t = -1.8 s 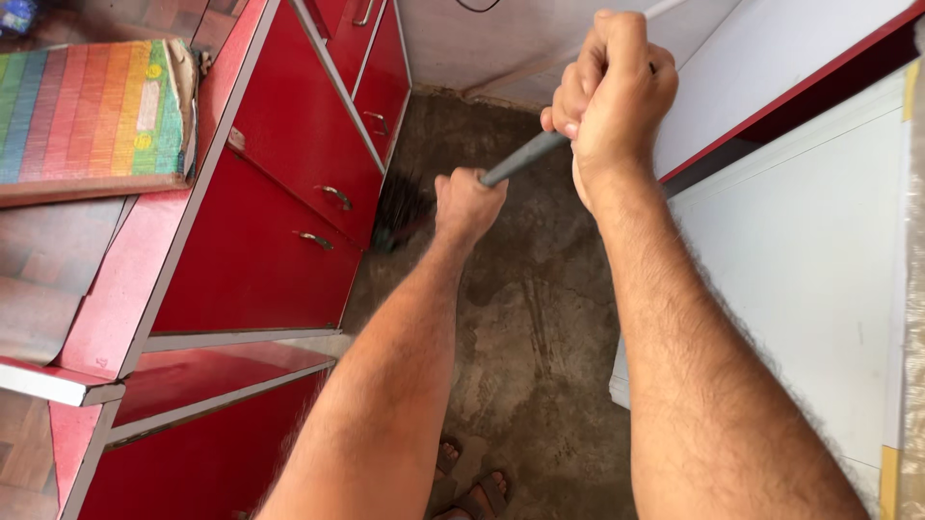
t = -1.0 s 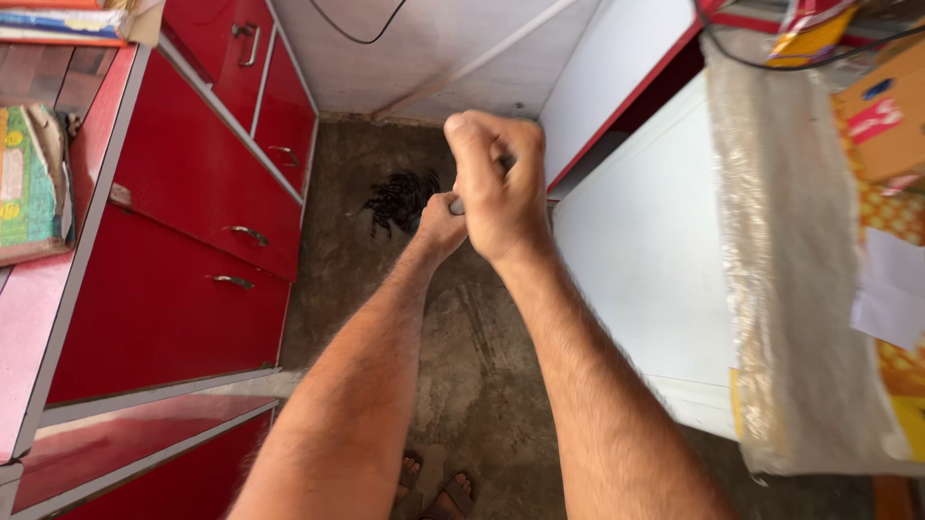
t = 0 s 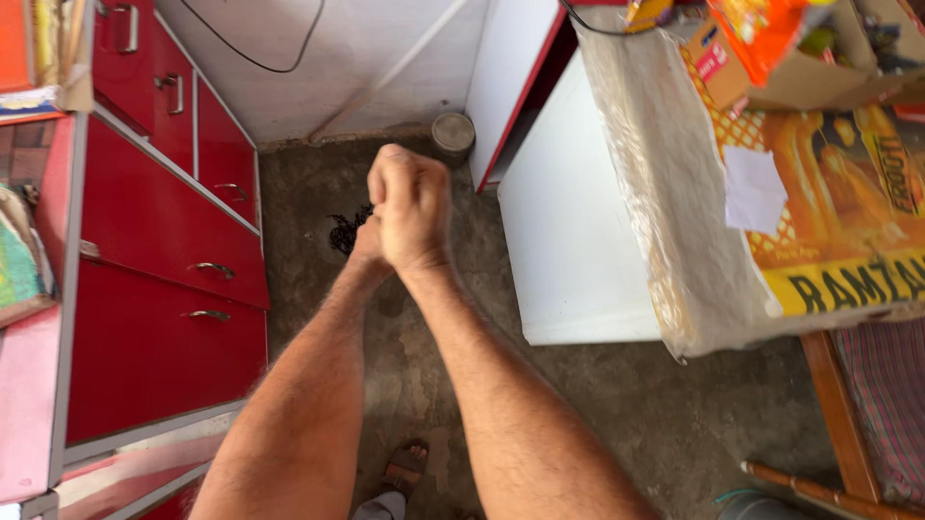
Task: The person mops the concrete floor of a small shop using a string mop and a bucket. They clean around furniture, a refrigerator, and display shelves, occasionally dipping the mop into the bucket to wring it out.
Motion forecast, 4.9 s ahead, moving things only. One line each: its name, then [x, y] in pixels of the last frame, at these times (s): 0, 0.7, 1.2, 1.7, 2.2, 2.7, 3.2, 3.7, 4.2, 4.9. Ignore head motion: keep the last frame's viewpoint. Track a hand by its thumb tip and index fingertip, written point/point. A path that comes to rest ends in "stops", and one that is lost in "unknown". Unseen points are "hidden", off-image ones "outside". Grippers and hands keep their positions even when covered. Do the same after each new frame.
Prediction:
string mop with grey handle: [358, 231] [519, 362] [431, 390] [462, 401] [501, 442] outside outside outside outside outside
left hand: [425, 225]/[403, 237] [579, 360]/[563, 330] [467, 364]/[457, 357] [508, 377]/[507, 361] [547, 410]/[539, 398] [477, 483]/[472, 467] outside outside [776, 514]/[753, 496] outside
right hand: [391, 154]/[389, 201] [609, 367]/[600, 398] [559, 376]/[557, 424] [590, 418]/[589, 465] [652, 489]/outside outside outside outside outside outside

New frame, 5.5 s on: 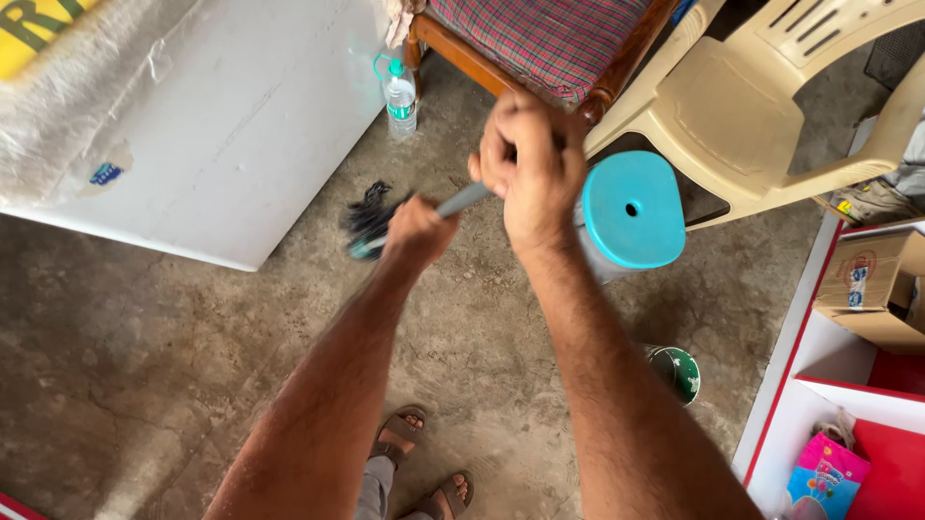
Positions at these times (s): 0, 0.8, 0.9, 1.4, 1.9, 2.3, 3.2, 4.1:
string mop with grey handle: [405, 224] [508, 209] [482, 224] [508, 243] [548, 251] [456, 366] outside outside
left hand: [453, 204]/[441, 210] [552, 216]/[533, 210] [521, 223]/[508, 225] [561, 237]/[557, 246] [603, 255]/[581, 257] [485, 316]/[477, 309] [245, 502]/[236, 489] [185, 513]/[165, 507]
right hand: [512, 118]/[512, 163] [625, 159]/[622, 194] [610, 171]/[606, 206] [682, 183]/[664, 226] [659, 236]/[653, 266] [569, 372]/[580, 404] outside outside

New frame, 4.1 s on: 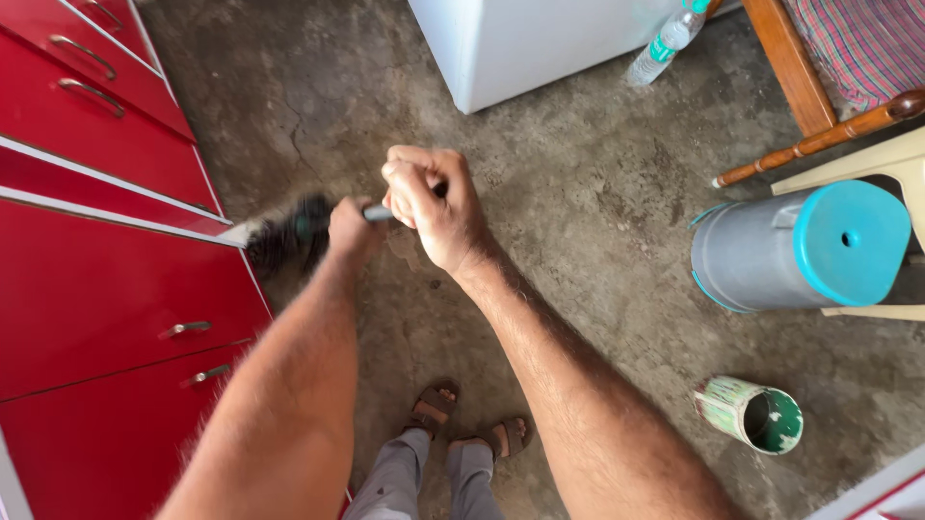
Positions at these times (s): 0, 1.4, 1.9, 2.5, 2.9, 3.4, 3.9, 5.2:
string mop with grey handle: [332, 221] [593, 189] [586, 312] [561, 380] [486, 432] [440, 432] [473, 407] [659, 459]
left hand: [383, 213]/[369, 202] [640, 212]/[606, 194] [591, 281]/[580, 273] [590, 334]/[576, 324] [511, 380]/[498, 371] [500, 368]/[480, 349] [482, 367]/[458, 344] [663, 421]/[637, 395]
right hand: [393, 165]/[417, 205] [714, 128]/[714, 170] [804, 284]/[796, 328] [745, 430]/[752, 477] [659, 518]/outside outside outside outside

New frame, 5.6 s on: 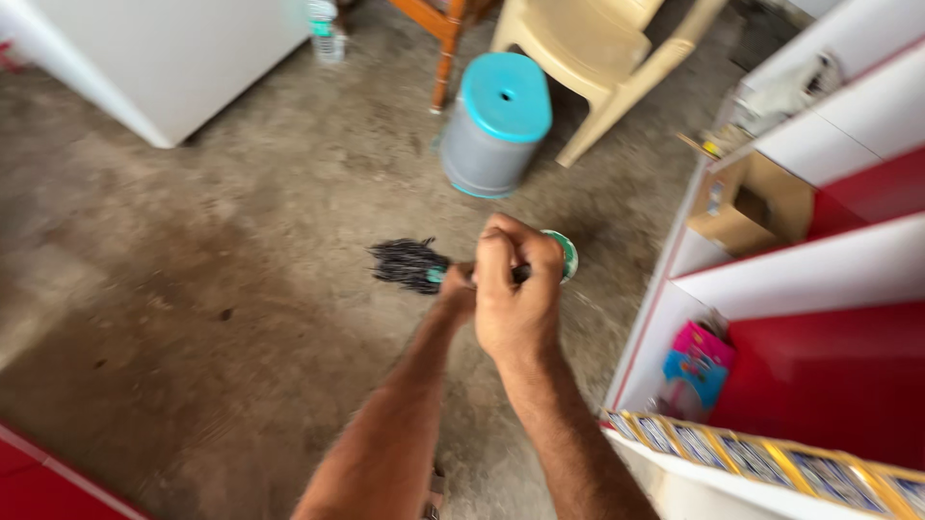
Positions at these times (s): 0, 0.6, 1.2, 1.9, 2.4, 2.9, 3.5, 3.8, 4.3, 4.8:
string mop with grey handle: [441, 274] [485, 282] [509, 283] [692, 391] [544, 316] [530, 300] [589, 277] [699, 274] [838, 324] [699, 319]
left hand: [500, 283]/[490, 276] [517, 292]/[498, 280] [529, 298]/[517, 302] [701, 447]/[678, 435] [556, 330]/[532, 329] [541, 310]/[526, 311] [598, 269]/[579, 274] [672, 243]/[640, 249] [777, 288]/[742, 292] [679, 315]/[675, 315]
right hand: [487, 242]/[490, 275] [605, 249]/[599, 278] [661, 262]/[655, 295] [845, 442]/[821, 449] [674, 342]/[659, 366] [670, 301]/[652, 347] [775, 286]/[747, 351] outside unknown

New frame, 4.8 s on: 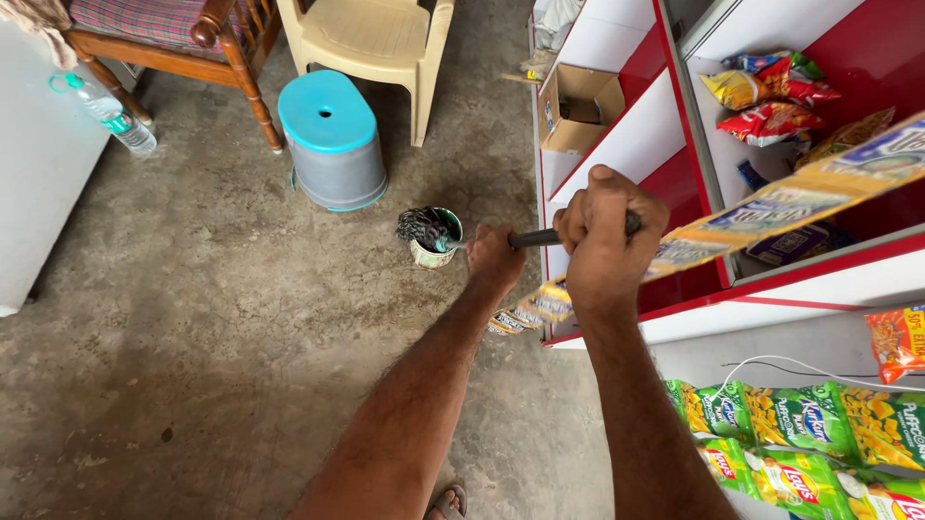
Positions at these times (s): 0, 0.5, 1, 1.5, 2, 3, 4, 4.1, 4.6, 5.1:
string mop with grey handle: [499, 240] [471, 239] [447, 210] [455, 201] [472, 258] [562, 401] outside outside outside outside
small green and white bucket: [435, 240] [435, 240] [435, 240] [435, 240] [444, 270] [514, 386] outside outside outside outside
left hand: [516, 238]/[514, 239] [500, 248]/[491, 245] [487, 228]/[475, 218] [483, 222]/[472, 215] [494, 259]/[484, 252] [564, 384]/[547, 374] [616, 499]/[584, 477] [624, 509]/[591, 488] outside/[594, 512] outside
right hand: [601, 176]/[601, 228] [519, 193]/[518, 233] [475, 156]/[477, 185] [457, 149]/[455, 172] [494, 208]/[491, 216] [637, 431]/[634, 447] outside outside outside outside

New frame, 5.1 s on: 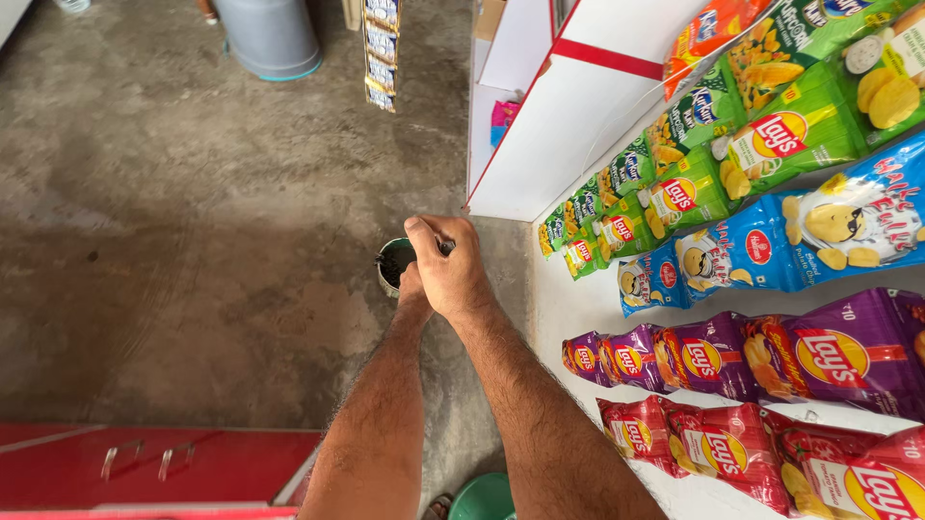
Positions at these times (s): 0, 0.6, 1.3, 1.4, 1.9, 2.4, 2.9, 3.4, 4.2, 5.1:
string mop with grey handle: [416, 257] [488, 320] [583, 369] [582, 370] [579, 363] [544, 344] [522, 311] [546, 325] [558, 391] [566, 373]
small green and white bucket: [396, 267] [446, 324] [537, 372] [544, 377] [565, 399] [537, 396] stops
left hand: [456, 277]/[438, 273] [507, 313]/[486, 308] [599, 369]/[576, 366] [608, 379]/[587, 370] [598, 367]/[581, 344] [579, 339]/[570, 328] [563, 336]/[554, 327] [575, 333]/[566, 325] [593, 319]/[580, 315] [588, 318]/[574, 324]
right hand: [410, 222]/[409, 227] [510, 289]/[504, 298] [617, 331]/[619, 361] [620, 338]/[622, 365] [594, 309]/[598, 330] [552, 294]/[552, 318] [533, 281]/[535, 314] [568, 291]/[563, 311] [486, 132]/[527, 156] [457, 50]/[503, 73]

